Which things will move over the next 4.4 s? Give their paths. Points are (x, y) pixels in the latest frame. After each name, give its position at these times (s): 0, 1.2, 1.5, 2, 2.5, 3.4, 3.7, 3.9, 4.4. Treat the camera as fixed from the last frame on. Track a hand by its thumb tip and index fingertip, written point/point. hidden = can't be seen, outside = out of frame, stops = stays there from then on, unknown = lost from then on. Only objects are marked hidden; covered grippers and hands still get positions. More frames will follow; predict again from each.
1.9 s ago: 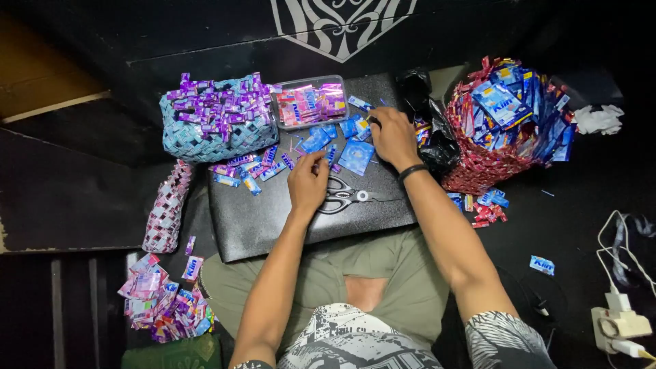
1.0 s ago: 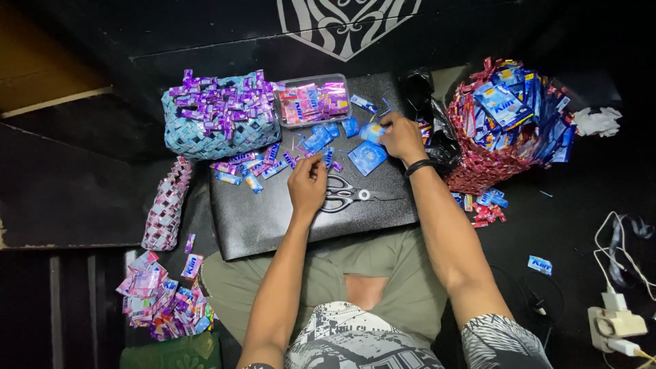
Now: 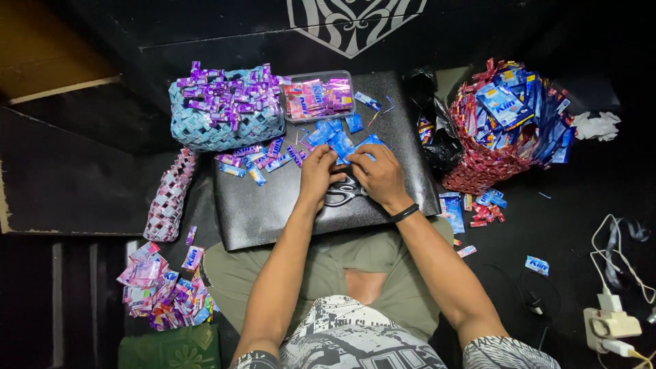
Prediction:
blue wrapper piece with yellow patch: (343, 148) (368, 142) (432, 119) hidden hidden hidden hidden hidden hidden
large blue Klin sachet: (371, 146) (371, 146) (371, 146) (371, 146) (369, 148) (366, 153) (371, 153) (366, 152) (352, 158)
left hand: (334, 154)/(338, 150) (346, 156)/(343, 146) (328, 157)/(328, 150) (318, 156)/(320, 151) (337, 164)/(332, 155) (330, 162)/(337, 160) (327, 168)/(331, 163) (325, 170)/(325, 161) (342, 157)/(330, 140)
right hand: (354, 160)/(349, 158) (367, 140)/(371, 133) (428, 126)/(436, 109) (379, 127)/(378, 119) (346, 138)/(344, 130) (368, 164)/(385, 134) (371, 163)/(382, 138) (376, 144)/(374, 138) (361, 155)/(353, 154)

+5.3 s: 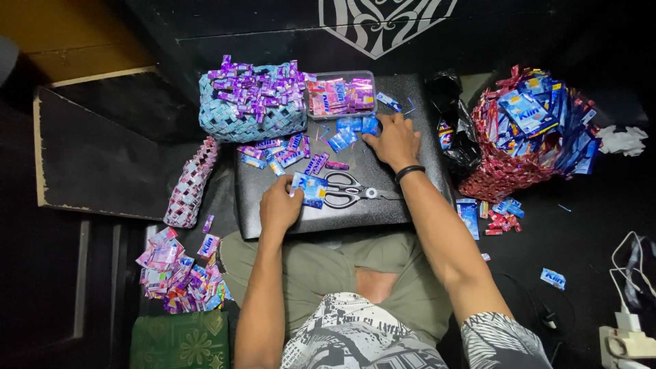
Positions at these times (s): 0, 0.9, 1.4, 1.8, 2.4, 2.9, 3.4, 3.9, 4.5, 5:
small blue wrapper piece: (369, 125) (352, 125) (348, 125) (348, 125) (346, 128) (348, 128) (351, 131) hidden hidden hidden
small blue wrapper piece: (341, 139) (340, 141) (339, 144) (326, 151) (300, 185) hidden hidden hidden hidden hidden
left hand: (301, 191)/(296, 182) (304, 188)/(306, 176) (315, 175)/(307, 163) (317, 163)/(307, 143) (300, 184)/(291, 174) (300, 183)/(294, 175) (291, 180)/(290, 176) stops
right hand: (367, 136)/(378, 119) (349, 140)/(363, 131) (338, 147)/(350, 138) (330, 146)/(330, 143) (354, 132)/(359, 127) (356, 130)/(362, 130) (354, 134)/(363, 126) (334, 137)/(328, 121) (336, 149)/(327, 135) (342, 138)/(343, 124)

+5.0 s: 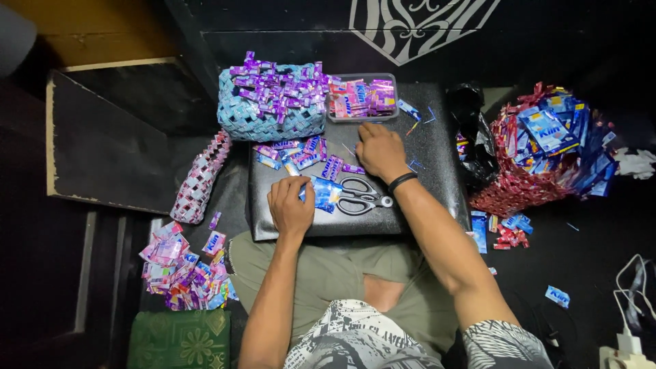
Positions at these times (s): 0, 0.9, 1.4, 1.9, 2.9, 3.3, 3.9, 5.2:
large blue Klin sachet: (324, 194) (325, 194) (322, 193) (304, 190) stops
small blue wrapper piece: hidden (386, 139) (414, 152) (404, 152) (359, 155) (360, 158) (358, 158) (354, 163)
bunch of thin wrapper trimmings: hidden hidden (400, 144) (400, 144) (394, 145) (403, 148) (412, 149) hidden
left hand: (309, 184)/(309, 182) (311, 184)/(311, 182) (309, 183)/(310, 181) (369, 172)/(365, 159) (358, 164)/(355, 159) (358, 166)/(355, 163) (356, 165)/(354, 163) (353, 171)/(350, 169)
right hand: (358, 143)/(360, 129) (393, 162)/(374, 152) (405, 163)/(421, 143) (410, 143)/(410, 139) (383, 149)/(390, 125) (400, 152)/(410, 134) (409, 150)/(408, 145) (401, 165)/(414, 137)

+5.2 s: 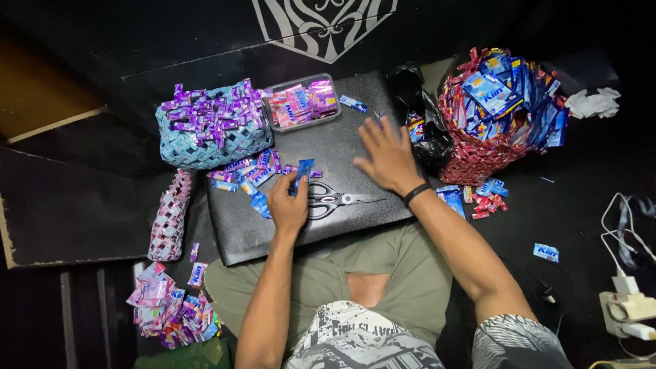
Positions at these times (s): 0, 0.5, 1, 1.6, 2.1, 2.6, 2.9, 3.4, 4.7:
small blue wrapper piece: (303, 169) (300, 168) (339, 145) (342, 142) (342, 142) (344, 144) (344, 144) (343, 143) (344, 148)
bunch of thin wrapper trimmings: hidden (378, 131) (380, 128) (382, 125) (424, 98) hidden hidden hidden hidden
left hand: (304, 177)/(301, 176) (300, 175)/(297, 175) (336, 152)/(333, 152) (340, 151)/(330, 141) (341, 153)/(330, 144) (341, 153)/(332, 144) (341, 153)/(332, 145) (338, 154)/(332, 146) (329, 148)/(328, 143)
right hand: (352, 160)/(360, 130) (375, 145)/(387, 115) (353, 154)/(359, 126) (349, 160)/(354, 132) (419, 117)/(413, 103) (387, 152)/(385, 148) (410, 122)/(406, 116) (374, 126)/(375, 115) (352, 150)/(357, 132)

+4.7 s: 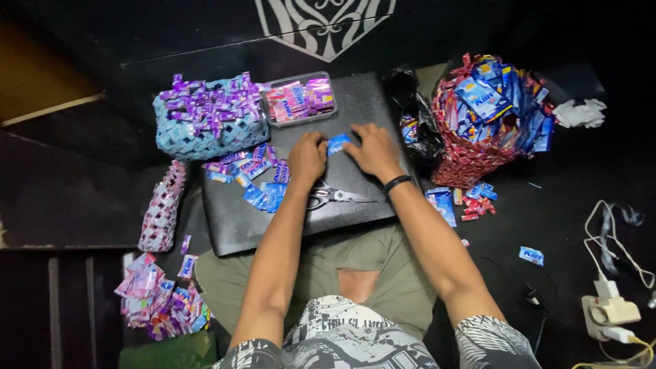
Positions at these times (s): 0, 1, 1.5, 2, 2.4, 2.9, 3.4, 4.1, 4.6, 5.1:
small blue wrapper piece: (339, 144) (337, 147) (350, 148) (334, 158) (241, 192) (251, 193) (249, 198) hidden hidden hidden
left hand: (325, 143)/(324, 138) (332, 151)/(329, 152) (347, 141)/(347, 145) (333, 159)/(326, 161) (240, 195)/(236, 190) (261, 197)/(252, 198) (251, 204)/(247, 197) (266, 202)/(251, 190) (285, 204)/(269, 184) (287, 207)/(278, 193)
right hand: (347, 145)/(352, 127) (337, 145)/(339, 137) (355, 141)/(353, 140) (343, 145)/(342, 148) (320, 156)/(322, 154) (306, 165)/(307, 163) (308, 168)/(308, 163) (312, 166)/(312, 163) (317, 164)/(316, 159) (316, 165)/(315, 157)

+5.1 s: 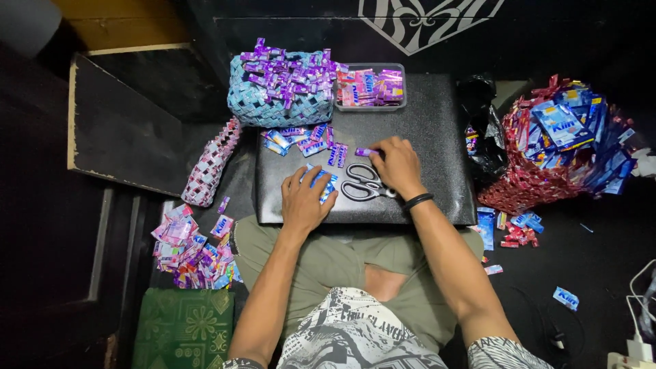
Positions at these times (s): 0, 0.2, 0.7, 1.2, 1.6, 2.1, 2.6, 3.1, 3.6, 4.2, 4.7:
large blue Klin sachet: (323, 183) (322, 182) (325, 179) (325, 176) (342, 167) (355, 168) (364, 165) (389, 159) (395, 166) (397, 166) (403, 156)
small blue wrapper piece: hidden hidden hidden hidden hidden hidden (338, 155) (349, 160) (358, 161) (353, 159) (368, 157)
left hand: (336, 192)/(330, 176) (337, 191)/(315, 164) (332, 188)/(318, 161) (328, 177)/(322, 169) (350, 179)/(336, 156) (352, 171)/(338, 145) (342, 162)/(329, 142) (350, 163)/(344, 154) (348, 171)/(361, 163) (351, 165)/(356, 153) (358, 158)/(360, 154)
right hand: (372, 157)/(373, 149) (379, 153)/(381, 142) (378, 154)/(381, 145) (373, 154)/(373, 144) (339, 173)/(342, 158) (350, 164)/(355, 164) (370, 153)/(368, 160) (395, 149)/(397, 146) (408, 150)/(408, 146) (409, 152)/(413, 146) (374, 169)/(372, 164)

